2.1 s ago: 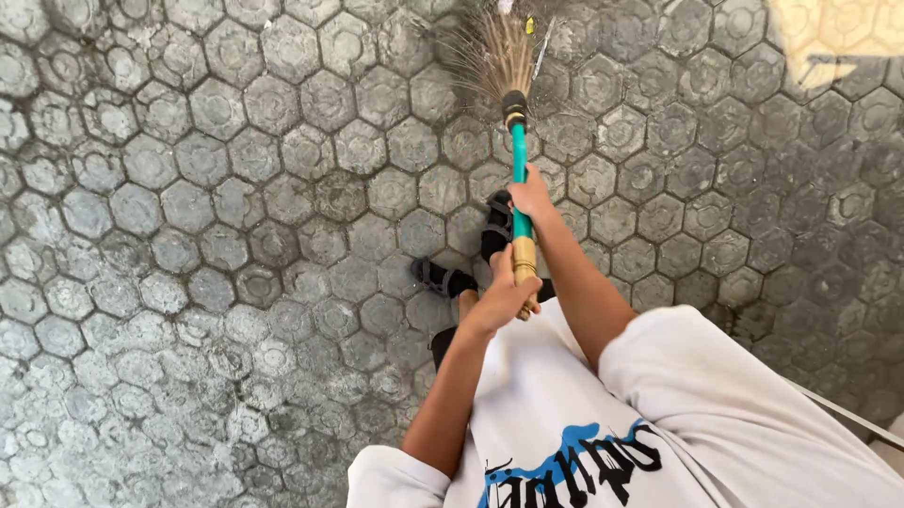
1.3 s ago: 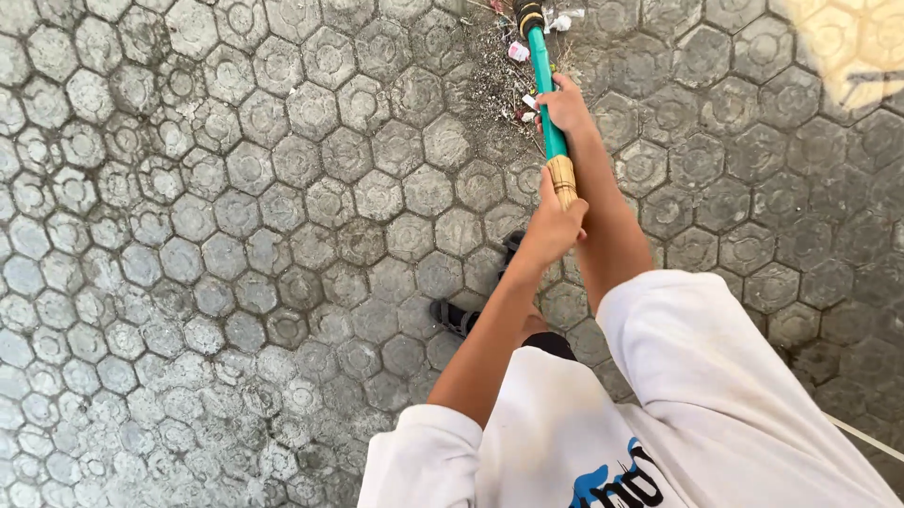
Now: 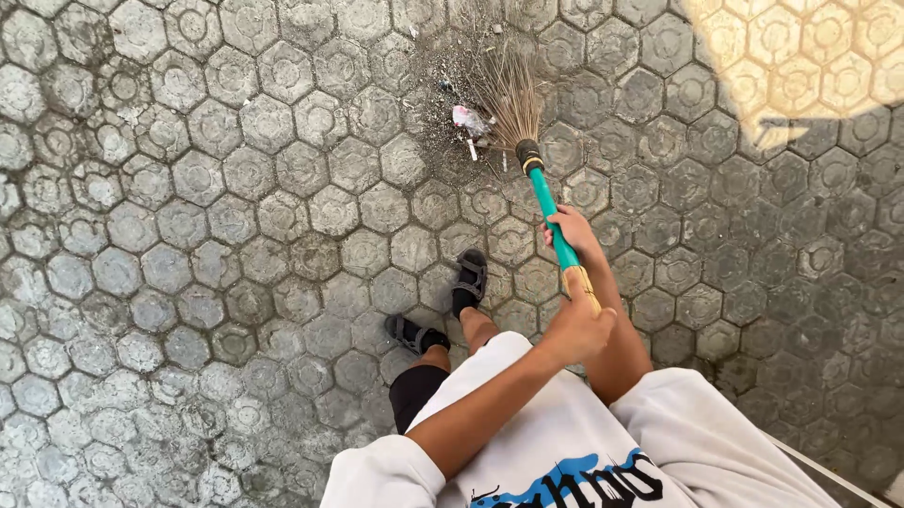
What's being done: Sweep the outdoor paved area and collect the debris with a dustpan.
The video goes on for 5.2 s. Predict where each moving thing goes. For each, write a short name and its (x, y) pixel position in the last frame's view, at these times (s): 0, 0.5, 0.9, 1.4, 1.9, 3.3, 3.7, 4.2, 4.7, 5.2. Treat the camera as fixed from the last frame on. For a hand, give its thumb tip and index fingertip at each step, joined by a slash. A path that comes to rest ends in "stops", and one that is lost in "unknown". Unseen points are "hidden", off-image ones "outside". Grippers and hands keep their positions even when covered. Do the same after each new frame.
stick broom with teal handle: (541, 190) (590, 203) (516, 289) (506, 366) (536, 458) outside outside outside (730, 437) (744, 316)
orange long-handled dustpan: hidden hidden hidden hidden outside outside outside outside outside (650, 410)
left hand: (606, 313)/(561, 273) (689, 440)/(667, 395) outside/(545, 494) outside outside outside outside outside outside (576, 447)/(569, 437)
right hand: (547, 216)/(544, 212) (605, 226)/(609, 203) (516, 285)/(532, 264) (504, 342)/(513, 305) (561, 404)/(532, 410) outside outside outside (709, 442)/(690, 439) (724, 318)/(718, 268)

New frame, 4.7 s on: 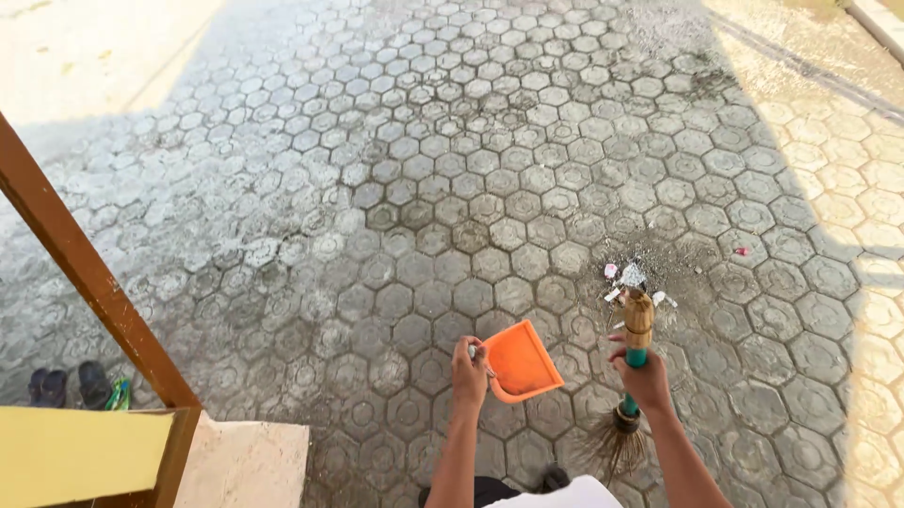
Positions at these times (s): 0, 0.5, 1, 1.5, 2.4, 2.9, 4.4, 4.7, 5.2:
stick broom with teal handle: (634, 370) (713, 340) (767, 286) (835, 192) (799, 283) (798, 269) (757, 337) (779, 309) (730, 308)
orange long-handled dustpan: (520, 361) (610, 303) (587, 230) (601, 210) (639, 248) (633, 243) (611, 263) (610, 256) (600, 264)
pile of grit and wrapper scraps: (629, 279) (629, 279) (629, 279) (629, 279) (629, 279) (629, 279) (609, 264) (605, 260) (597, 272)
left hand: (485, 343)/(479, 344) (555, 271)/(550, 278) (564, 205)/(559, 209) (566, 177)/(564, 180) (579, 234)/(569, 226) (585, 241)/(579, 242) (594, 246)/(583, 246) (583, 248)/(577, 254) (583, 264)/(573, 272)
right hand: (618, 360)/(612, 339) (703, 308)/(723, 302) (797, 280)/(805, 286) outside/(874, 197) (796, 307)/(802, 317) (816, 306)/(795, 305) (812, 400)/(810, 374) (809, 368)/(816, 345) (753, 355)/(761, 333)

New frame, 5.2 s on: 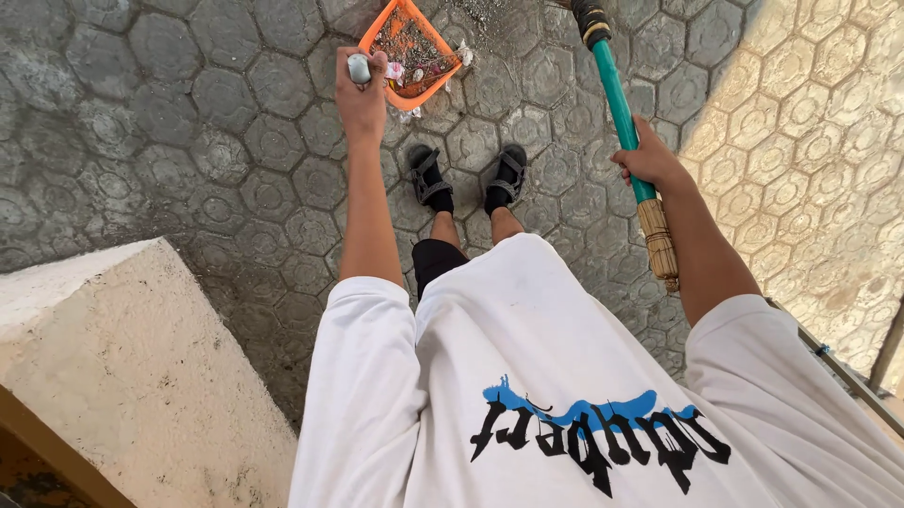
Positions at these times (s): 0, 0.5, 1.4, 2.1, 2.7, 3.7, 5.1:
stick broom with teal handle: (610, 78) (612, 22) (551, 185) (782, 31) (600, 37) (659, 120) (523, 134)
orange long-handled dustpan: (411, 54) (402, 33) (407, 67) (450, 56) (460, 45) (407, 149) (384, 241)
pile of grit and wrapper scraps: (411, 62) (408, 58) (414, 67) (412, 68) (416, 79) (410, 105) (397, 194)
left hand: (383, 52)/(372, 64) (378, 41)/(370, 58) (376, 32)/(366, 48) (407, 77)/(400, 88) (375, 100)/(368, 112) (330, 207)/(335, 203) (347, 309)/(349, 303)
right hand: (614, 158)/(637, 114) (604, 95)/(629, 49) (618, 260)/(597, 201) (770, 111)/(801, 63) (627, 97)/(630, 53) (715, 189)/(710, 131) (555, 176)/(552, 140)

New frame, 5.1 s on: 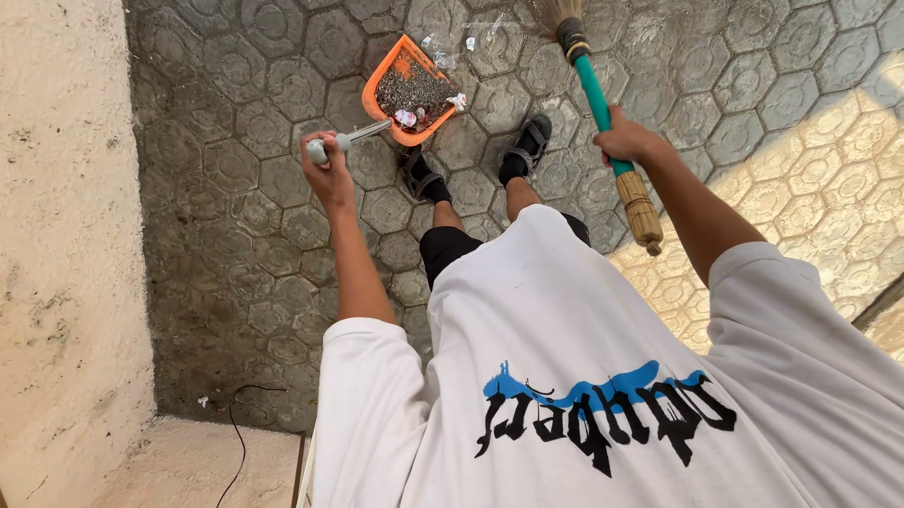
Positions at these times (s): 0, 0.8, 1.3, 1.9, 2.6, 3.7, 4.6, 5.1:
stick broom with teal handle: (590, 85) (606, 155) (728, 37) (654, 101) (499, 179) (393, 311) (394, 238) (380, 327)
orange long-handled dustpan: (411, 92) (407, 76) (403, 36) (312, 126) (275, 182) (250, 227) (249, 241) (253, 240)
pile of grit and wrapper scraps: (412, 102) (413, 86) (409, 45) (318, 133) (280, 189) (255, 238) (256, 247) (261, 251)
left hand: (332, 135)/(333, 138) (342, 105)/(346, 108) (284, 150)/(297, 147) (173, 222)/(189, 217) (169, 224)/(181, 220) (187, 221)/(191, 213) (182, 258)/(197, 251) (174, 257)/(191, 251)
right hand: (596, 141)/(609, 109) (646, 221)/(649, 177) (736, 97)/(754, 55) (665, 132)/(680, 110) (501, 216)/(515, 196) (420, 364)/(424, 325) (399, 283)/(415, 254) (403, 380)/(408, 338)

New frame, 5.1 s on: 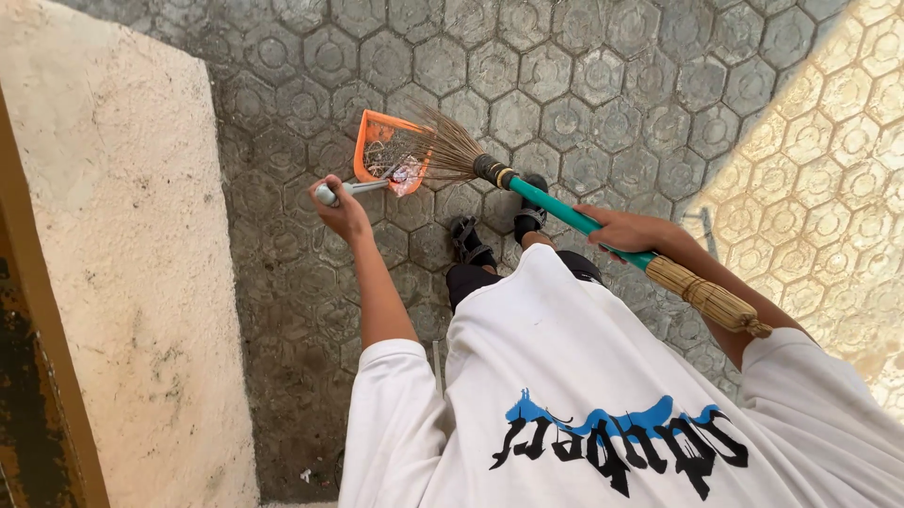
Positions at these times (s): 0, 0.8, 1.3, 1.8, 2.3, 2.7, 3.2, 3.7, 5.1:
stick broom with teal handle: (544, 200) (854, 83) outside outside (839, 66) outside (782, 4) (809, 53) outside
orange long-handled dustpan: (393, 152) (618, 9) outside outside outside outside outside outside outside
pile of grit and wrapper scraps: (401, 164) (618, 22) outside outside outside outside outside outside outside
left hand: (327, 176)/(334, 182) (537, 36)/(527, 49) outside outside outside outside outside outside outside/(562, 5)
right hand: (590, 243)/(574, 209) (865, 131)/(858, 112) outside (811, 23)/outside (898, 127)/(881, 88) outside (800, 45)/(795, 23) (886, 100)/(854, 70) (856, 22)/outside

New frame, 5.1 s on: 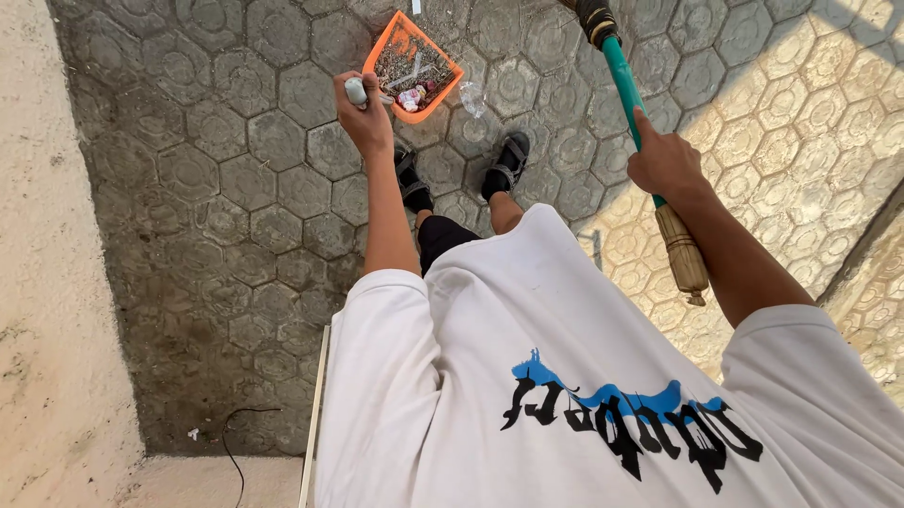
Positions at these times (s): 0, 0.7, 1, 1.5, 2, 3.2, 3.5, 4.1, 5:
stick broom with teal handle: (621, 78) (549, 151) (594, 142) (635, 115) (578, 79) (536, 154) (379, 121) (35, 257) outside
orange long-handled dustpan: (412, 68) (404, 70) (395, 71) (353, 64) (340, 75) (347, 124) (268, 163) (110, 374) outside
pile of grit and wrapper scraps: (412, 82) (403, 85) (397, 85) (357, 80) (345, 91) (349, 137) (275, 174) (123, 379) outside
left hand: (368, 70)/(366, 82) (339, 85)/(339, 93) (311, 115)/(315, 121) (251, 144)/(259, 145) (250, 140)/(260, 144) (253, 197)/(261, 197) (209, 266)/(220, 263) (108, 425)/(119, 423) outside
right hand: (639, 160)/(642, 107) (587, 211)/(579, 168) (629, 211)/(630, 166) (660, 197)/(667, 144) (599, 121)/(583, 109) (588, 165)/(529, 146) (361, 129)/(369, 99) (16, 264)/outside outside

